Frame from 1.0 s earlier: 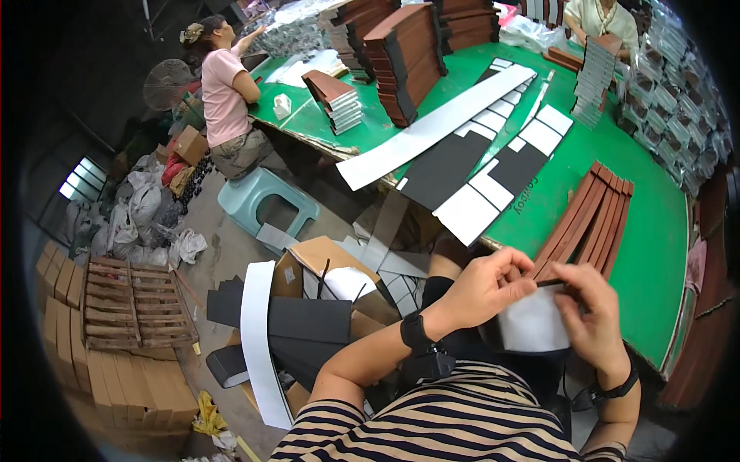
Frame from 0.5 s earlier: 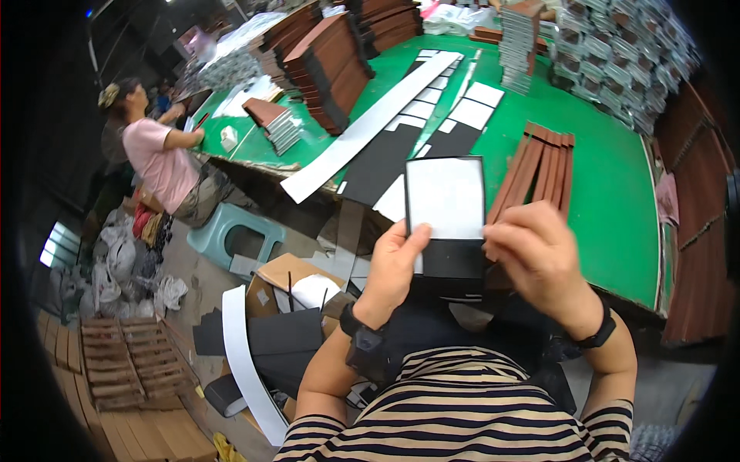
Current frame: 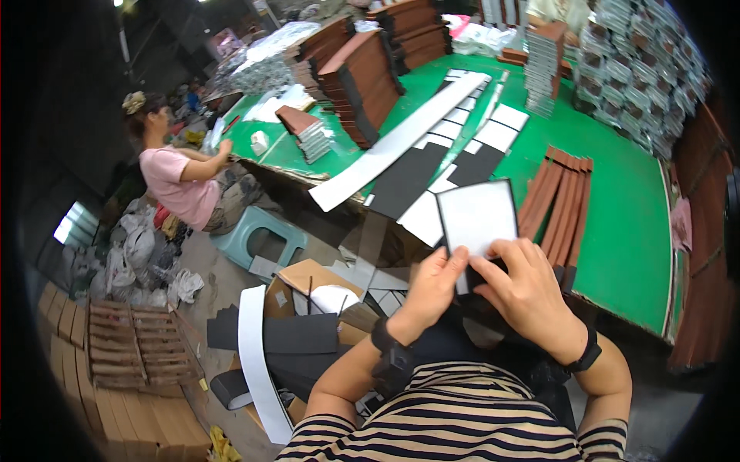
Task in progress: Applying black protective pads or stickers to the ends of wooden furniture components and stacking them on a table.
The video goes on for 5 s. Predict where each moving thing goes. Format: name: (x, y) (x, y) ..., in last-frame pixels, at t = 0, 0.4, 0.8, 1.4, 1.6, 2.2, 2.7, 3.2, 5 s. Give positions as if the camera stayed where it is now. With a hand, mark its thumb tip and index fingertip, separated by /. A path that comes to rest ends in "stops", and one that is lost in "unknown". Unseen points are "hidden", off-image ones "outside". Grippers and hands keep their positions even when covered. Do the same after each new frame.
black and white pad backing sheet: (478, 231) (478, 234) (495, 237) (436, 302) (419, 329) (499, 312) stops
black adhesive pad: (481, 275) (481, 282) (499, 277) (553, 256) (543, 262) (509, 290) (523, 300) (523, 295) (525, 268)
left hand: (459, 248)/(474, 247) (465, 244)/(480, 249) (483, 262)/(487, 242) (423, 252)/(405, 265) (452, 300)/(455, 284) (500, 301)/(486, 305) (510, 309)/(491, 308) (512, 306)/(499, 299) (495, 289)/(500, 243)
right hand: (485, 293)/(478, 259) (481, 303)/(474, 266) (488, 292)/(502, 256) (544, 269)/(559, 228) (533, 279)/(548, 239) (503, 309)/(507, 269) (509, 310)/(513, 283) (519, 304)/(514, 282) (525, 290)/(536, 255)

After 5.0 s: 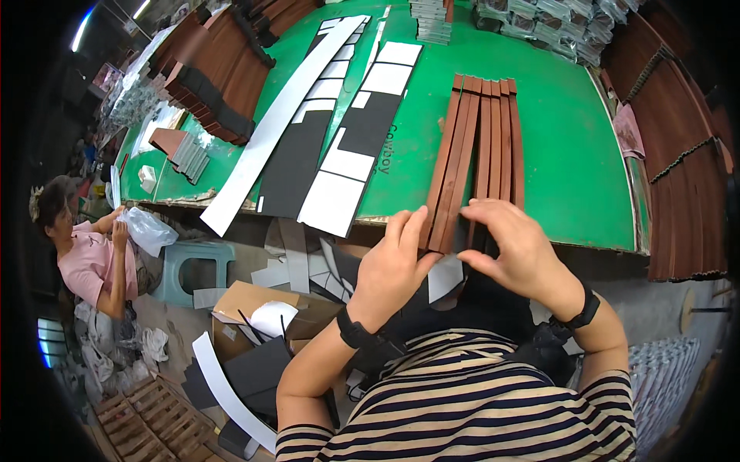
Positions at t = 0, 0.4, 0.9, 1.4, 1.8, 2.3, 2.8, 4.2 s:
left hand: (432, 257)/(422, 207) (438, 256)/(444, 213) (442, 259)/(439, 211) (440, 258)/(439, 211) (440, 258)/(439, 211) (442, 256)/(441, 210) (450, 253)/(444, 208) (439, 251)/(416, 196)
right hand: (468, 255)/(470, 214) (461, 259)/(460, 224) (466, 256)/(468, 225) (464, 259)/(464, 228) (463, 258)/(462, 226) (464, 258)/(464, 222) (470, 251)/(464, 226) (607, 291)/(611, 266)

